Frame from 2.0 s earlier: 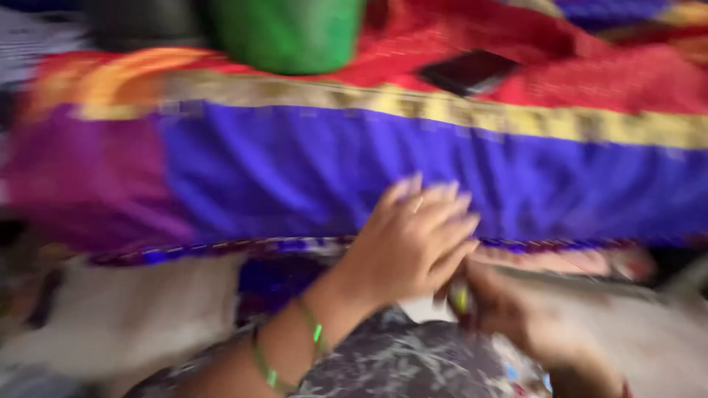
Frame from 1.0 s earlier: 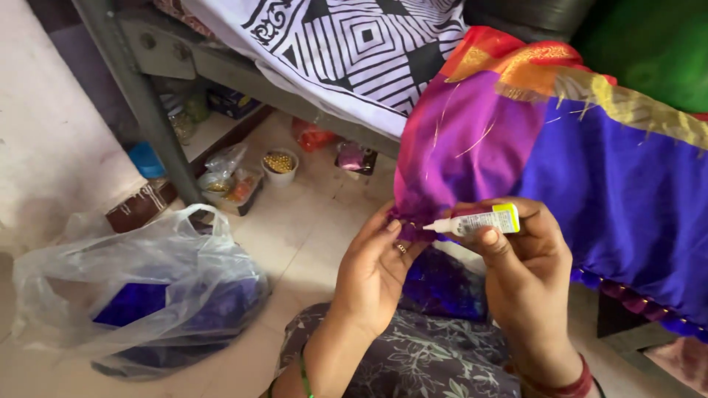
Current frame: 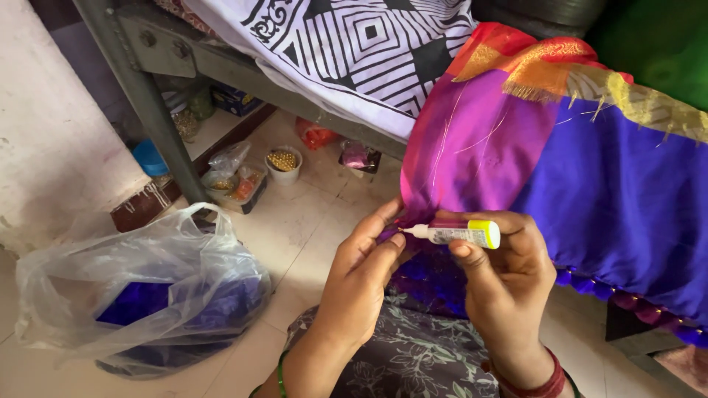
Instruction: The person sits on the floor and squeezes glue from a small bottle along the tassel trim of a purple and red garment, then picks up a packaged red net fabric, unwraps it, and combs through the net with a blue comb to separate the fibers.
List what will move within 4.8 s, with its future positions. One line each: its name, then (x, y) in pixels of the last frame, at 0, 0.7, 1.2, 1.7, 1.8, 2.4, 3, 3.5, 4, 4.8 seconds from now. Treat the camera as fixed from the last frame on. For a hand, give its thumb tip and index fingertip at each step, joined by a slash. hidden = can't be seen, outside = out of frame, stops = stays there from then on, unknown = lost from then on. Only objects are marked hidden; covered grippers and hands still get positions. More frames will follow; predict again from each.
small white glue bottle with yellow end: (457, 233) (470, 238) (496, 245) (483, 242) (479, 243) (350, 367) (524, 237) (494, 223) (491, 228) (507, 226)
purple and red saree with tassel trim: (592, 177) (588, 177) (590, 179) (591, 177) (591, 178) (596, 174) (584, 167) (579, 159) stops
left hand: (401, 241)/(407, 201) (386, 238)/(399, 199) (389, 240)/(402, 200) (383, 239)/(397, 198) (383, 240)/(397, 197) (374, 231)/(389, 209) (375, 218)/(429, 211) (379, 223)/(442, 213) (383, 222)/(442, 212) (383, 224)/(436, 213)
right hand: (457, 239)/(471, 223) (477, 243)/(491, 229) (494, 250)/(511, 239) (488, 246)/(501, 235) (485, 248)/(500, 235) (367, 369)/(352, 350) (532, 243)/(533, 224) (501, 226)/(510, 211) (489, 230)/(503, 220) (504, 229)/(519, 217)

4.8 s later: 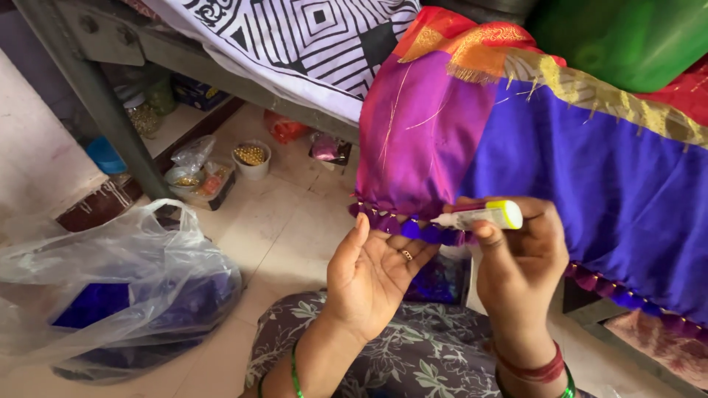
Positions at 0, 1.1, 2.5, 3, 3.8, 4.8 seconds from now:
small white glue bottle with yellow end: (482, 217) (522, 223) (522, 231) (530, 233) (551, 240) (567, 243)
purple and red saree with tassel trim: (553, 149) (581, 156) (598, 158) (596, 160) (605, 161) (616, 162)
left hand: (358, 214)/(414, 203) (401, 218)/(436, 206) (413, 227)/(449, 217) (429, 231)/(461, 228) (435, 232)/(465, 231) (464, 236)/(495, 235)
right hand: (479, 219)/(494, 207) (530, 225)/(535, 219) (524, 232)/(536, 224) (537, 234)/(544, 226) (557, 240)/(564, 235) (572, 246)/(582, 237)

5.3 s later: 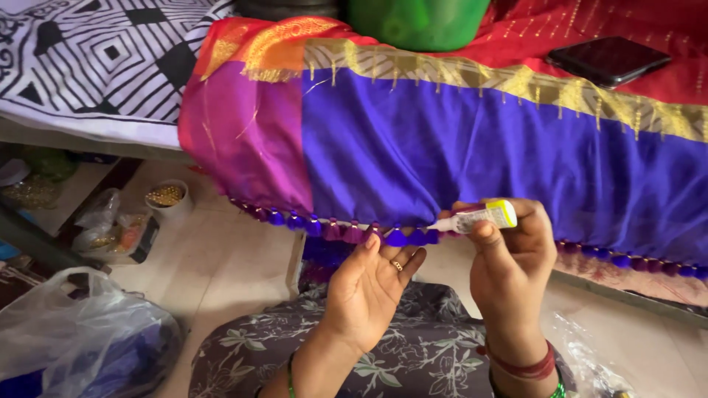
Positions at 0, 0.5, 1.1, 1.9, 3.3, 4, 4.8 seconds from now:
small white glue bottle with yellow end: (478, 218) (461, 220) (481, 227) (492, 231) (528, 238) (537, 244) (567, 252)
left hand: (368, 237)/(397, 225) (372, 237)/(404, 225) (382, 238)/(408, 233) (398, 240)/(422, 235) (424, 241)/(455, 236) (441, 243)/(466, 232) (451, 248)/(479, 240)
right hand: (482, 219)/(489, 210) (463, 222)/(472, 212) (484, 228)/(491, 219) (493, 234)/(502, 224) (529, 241)/(541, 235) (535, 249)/(547, 241) (565, 255)/(578, 248)

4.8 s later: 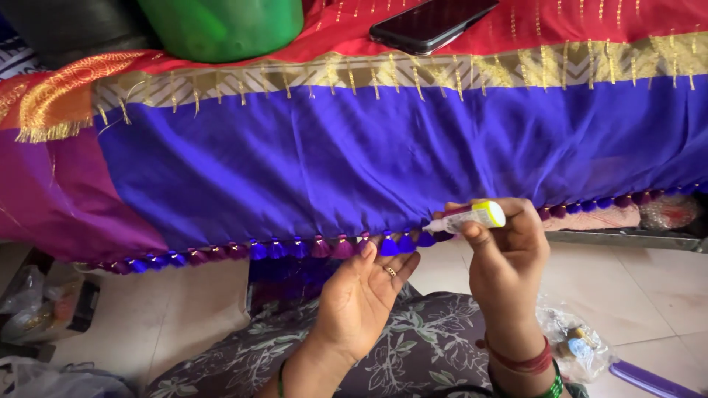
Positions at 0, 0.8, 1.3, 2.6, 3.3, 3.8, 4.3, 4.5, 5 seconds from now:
small white glue bottle with yellow end: (469, 218) (489, 223) (486, 227) (514, 238) (529, 237) (557, 235) (545, 240) (563, 238) (547, 245)
purple and red saree with tassel trim: (354, 124) (373, 128) (382, 127) (400, 137) (406, 138) (412, 137) stops
left hand: (366, 245)/(393, 229) (380, 249)/(405, 241) (386, 251)/(411, 242) (430, 247)/(451, 237) (440, 246)/(453, 243) (446, 244)/(463, 239) (457, 241)/(475, 238) (457, 245)/(472, 241) (461, 248)/(476, 245)
right hand: (467, 221)/(478, 212) (491, 225)/(499, 216) (487, 230)/(499, 220) (512, 243)/(523, 231) (527, 240)/(540, 229) (551, 238)/(566, 230) (544, 245)/(567, 232) (560, 243)/(582, 233) (544, 249)/(560, 237)

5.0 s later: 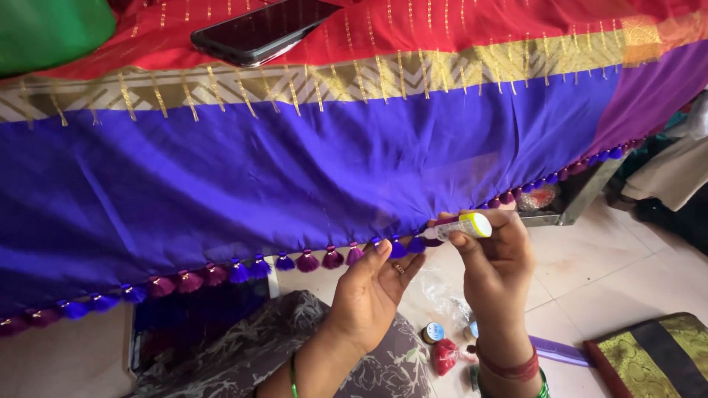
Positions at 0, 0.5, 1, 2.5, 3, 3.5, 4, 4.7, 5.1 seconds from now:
small white glue bottle with yellow end: (459, 228) (472, 226) (488, 224) (532, 235) (587, 256) (576, 229) (540, 246) (551, 245) (564, 242)
purple and red saree with tassel trim: (321, 135) (324, 139) (325, 139) (332, 132) (342, 134) (372, 140) (371, 154) (379, 151) (387, 152)
left hand: (383, 244)/(397, 238) (388, 245)/(403, 243) (395, 247)/(410, 242) (388, 235)/(416, 229) (359, 207)/(369, 199) (443, 216)/(463, 215) (484, 239)/(498, 240) (504, 234)/(531, 235) (507, 220)/(536, 223)
right hand: (457, 232)/(469, 219) (473, 232)/(486, 221) (491, 229)/(505, 217) (532, 239)/(548, 227) (591, 260)/(593, 246) (591, 236)/(586, 221) (538, 250)/(546, 234) (549, 250)/(562, 234) (560, 245)/(577, 232)

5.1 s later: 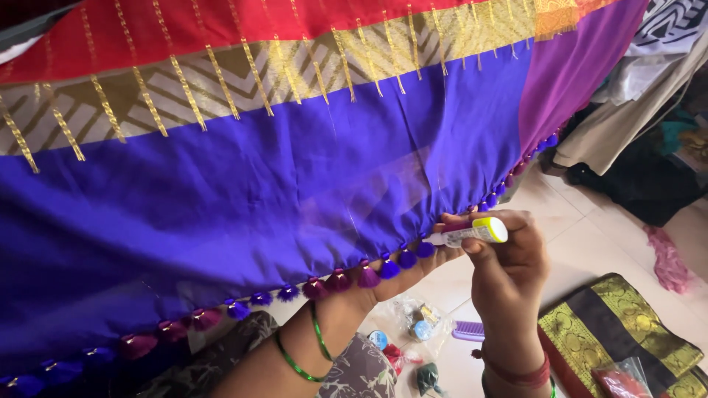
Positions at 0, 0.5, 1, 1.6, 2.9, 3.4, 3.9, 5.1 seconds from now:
small white glue bottle with yellow end: (470, 232) (491, 227) (505, 219) (513, 212) (588, 202) (531, 216) (554, 210) (586, 197)
purple and red saree with tassel trim: (277, 149) (282, 148) (286, 139) (288, 135) (310, 121) (310, 127) (314, 127) (320, 115)
left hand: (419, 210)/(448, 209) (405, 206)/(443, 206) (397, 199)/(444, 197) (393, 198)/(445, 196) (478, 191)/(493, 194) (482, 208)/(495, 208) (495, 209)/(525, 210) (484, 183)/(521, 184)
right hand: (467, 236)/(482, 221) (486, 232)/(504, 215) (499, 225)/(518, 210) (509, 217)/(527, 205) (600, 210)/(598, 193) (534, 219)/(539, 203) (555, 215)/(567, 200) (582, 198)/(600, 188)

